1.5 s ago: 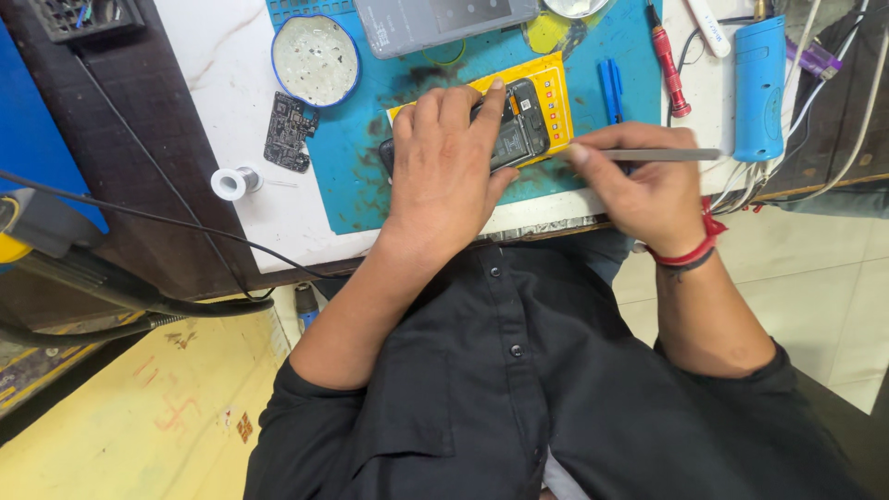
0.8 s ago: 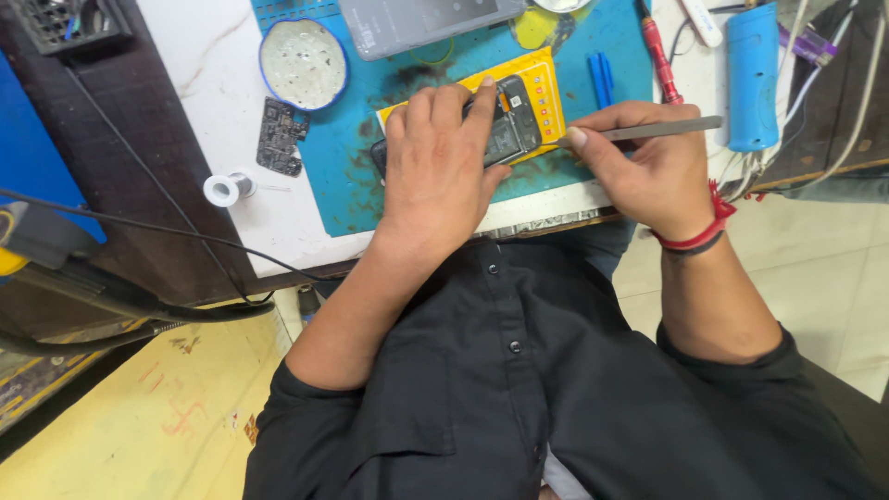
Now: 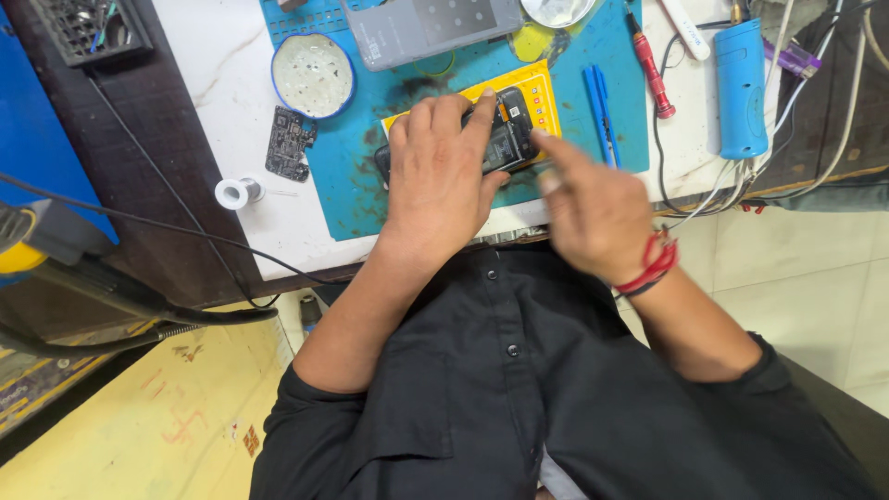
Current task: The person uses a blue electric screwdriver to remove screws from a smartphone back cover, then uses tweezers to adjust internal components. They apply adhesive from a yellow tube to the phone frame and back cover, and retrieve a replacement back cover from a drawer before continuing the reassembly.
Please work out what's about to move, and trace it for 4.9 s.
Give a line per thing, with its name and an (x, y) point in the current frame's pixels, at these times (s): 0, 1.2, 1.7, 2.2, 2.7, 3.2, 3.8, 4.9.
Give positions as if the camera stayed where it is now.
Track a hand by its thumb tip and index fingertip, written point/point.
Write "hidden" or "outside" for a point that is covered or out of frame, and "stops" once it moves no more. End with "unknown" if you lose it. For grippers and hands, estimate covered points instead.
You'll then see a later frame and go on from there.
grey cleaning cloth: hidden hidden (515, 121) (518, 140) (504, 91) (539, 171) (544, 133) (533, 130)
right hand: (549, 179)/(555, 140) outside (525, 105)/(536, 113) (522, 111)/(533, 120) (519, 92)/(527, 101) (544, 171)/(555, 171) (540, 137)/(543, 130) (543, 144)/(532, 127)

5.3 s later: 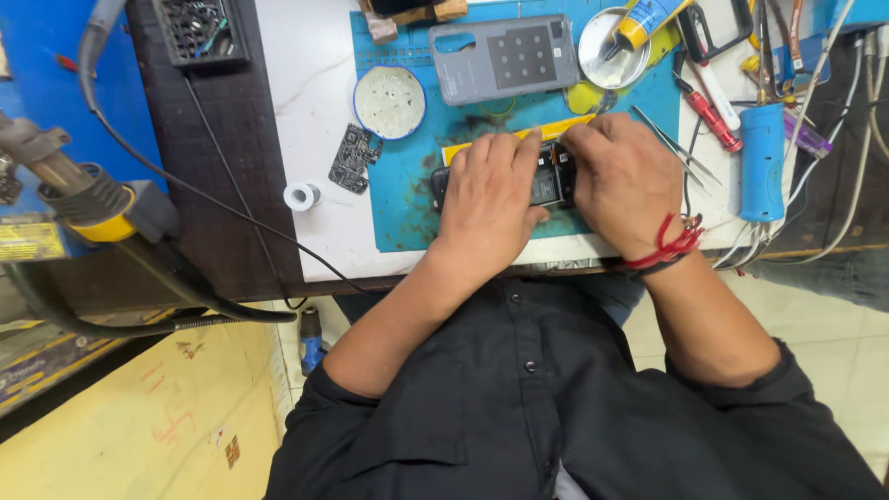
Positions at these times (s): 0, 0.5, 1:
left hand: (544, 217)/(535, 126) (538, 217)/(520, 103) (534, 218)/(507, 100)
right hand: (579, 151)/(568, 139) (560, 155)/(550, 147) (560, 155)/(555, 149)

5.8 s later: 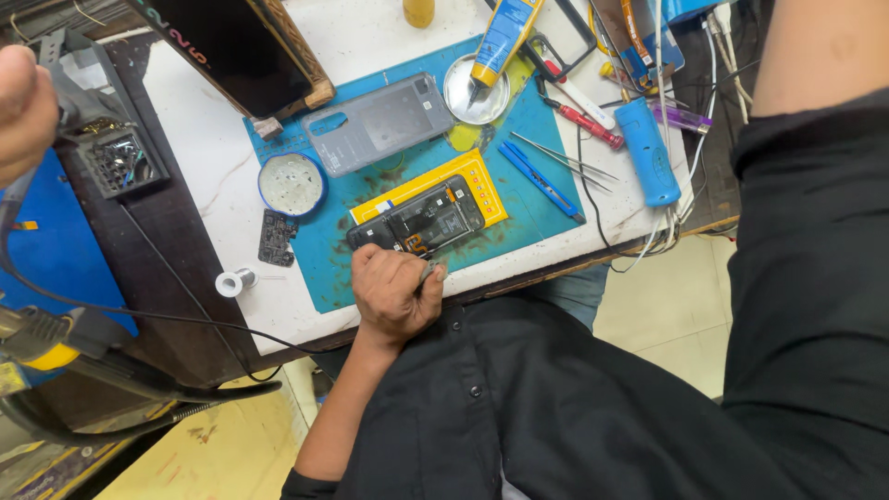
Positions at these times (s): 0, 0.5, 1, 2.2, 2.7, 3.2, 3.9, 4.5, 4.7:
grey cleaning cloth: (428, 271) (424, 268) (404, 244) (357, 166) stops
tool drawer: hidden hidden hidden (641, 280) (644, 266) (635, 257) hidden hidden hidden
flat blue and silver packet with orange strip: (639, 42) (639, 42) (639, 42) (639, 42) (639, 42) (639, 42) (639, 42) (628, 21) (616, 29)
left hand: (441, 262)/(426, 273) (423, 262)/(419, 257) (386, 219)/(382, 229) (425, 238)/(377, 193) (428, 234)/(376, 192) (440, 240)/(386, 184) (440, 251)/(400, 196) (443, 254)/(405, 201) (443, 254)/(407, 201)

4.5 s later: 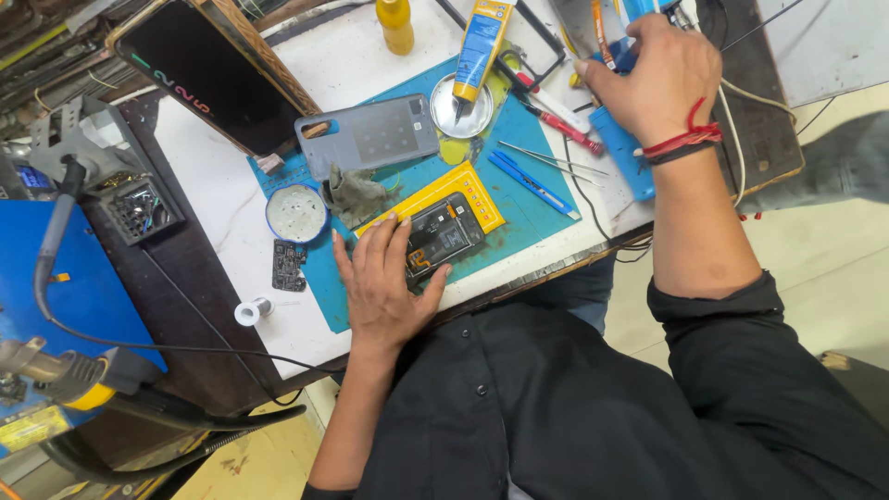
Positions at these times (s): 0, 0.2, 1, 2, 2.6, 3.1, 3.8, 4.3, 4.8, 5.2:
flat blue and silver packet with orange strip: (597, 31) (586, 40) (589, 71) hidden (582, 42) stops
yellow and blue adhesive tube: (481, 47) (481, 47) (481, 47) (483, 53) (495, 235) (460, 257) (413, 295) (410, 291) (420, 318) (427, 299)
left hand: (445, 269)/(404, 222) (445, 270)/(405, 222) (446, 269)/(406, 223) (440, 259)/(404, 227) (486, 277)/(495, 272) (457, 293)/(476, 294) (415, 286)/(426, 275) (394, 304)/(408, 301) (383, 329)/(373, 313) (370, 301)/(369, 303)
right hand: (589, 71)/(632, 43) (591, 66)/(628, 31) (646, 62)/(625, 71) (511, 48)/(493, 40) (491, 248)/(470, 228) (456, 288)/(431, 261) (436, 324)/(413, 265) (430, 318)/(417, 261) (445, 335)/(420, 307) (463, 317)/(445, 280)

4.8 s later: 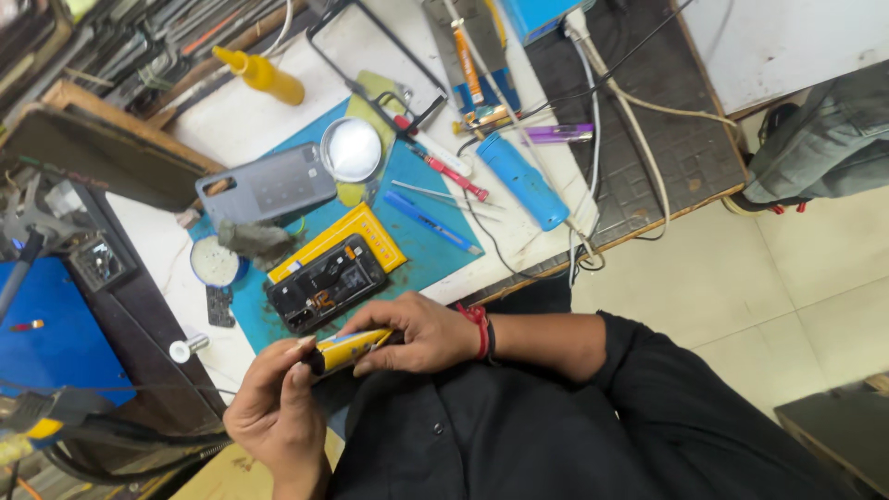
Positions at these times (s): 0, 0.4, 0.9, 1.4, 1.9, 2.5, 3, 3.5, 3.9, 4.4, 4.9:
yellow and blue adhesive tube: (349, 350) (357, 330) (387, 307) (416, 256) (418, 250) (345, 262) (340, 275) (339, 277) (341, 271) (349, 260) (366, 242)
left hand: (302, 364)/(296, 348) (296, 337)/(296, 338) (277, 321)/(282, 327) (303, 317)/(308, 303) (327, 317)/(321, 319) (350, 320)/(259, 305) (367, 314)/(264, 290) stops
right hand: (365, 369)/(344, 341) (381, 351)/(365, 315) (396, 327)/(388, 293) (405, 281)/(402, 248) (410, 270)/(410, 240) (327, 282)/(311, 259) (322, 291)/(303, 274) (323, 298)/(308, 281) (321, 287)/(309, 268) (324, 275)/(319, 256) (340, 257)/(341, 239)

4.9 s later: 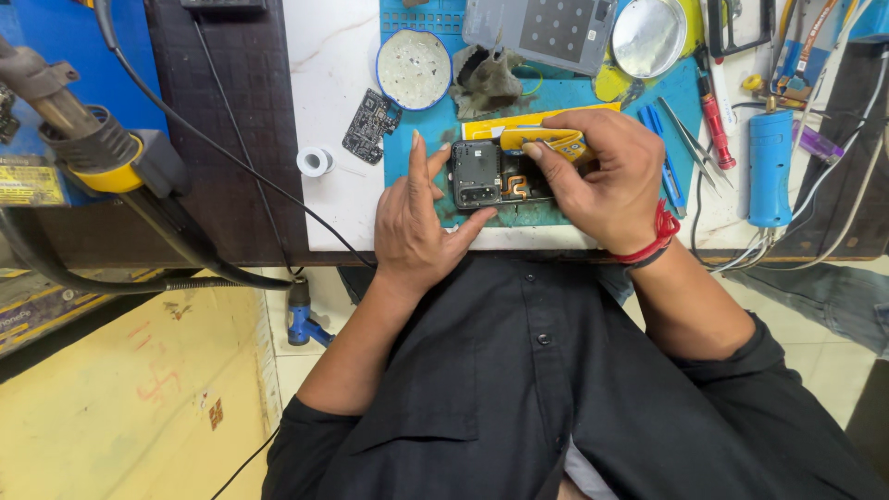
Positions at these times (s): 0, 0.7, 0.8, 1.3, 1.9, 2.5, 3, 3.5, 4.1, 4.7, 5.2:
yellow and blue adhesive tube: (542, 140) (577, 125) (581, 123) (638, 114) (665, 127) (668, 135) (661, 143) (657, 174) (654, 201) (643, 204) (647, 194)
left hand: (492, 214)/(410, 134) (489, 208)/(412, 121) (488, 209)/(414, 118) (483, 206)/(419, 110) (484, 204)/(419, 114) (485, 204)/(419, 116) (485, 205)/(419, 117) (485, 204)/(416, 125) stops
right hand: (533, 144)/(555, 125) (563, 124)/(586, 107) (570, 123)/(592, 107) (629, 123)/(639, 107) (656, 127)/(672, 118) (659, 137)/(669, 131) (659, 145)/(669, 141) (654, 175)/(669, 167) (650, 200)/(666, 195) (642, 205)/(659, 196) (644, 192)/(660, 185)

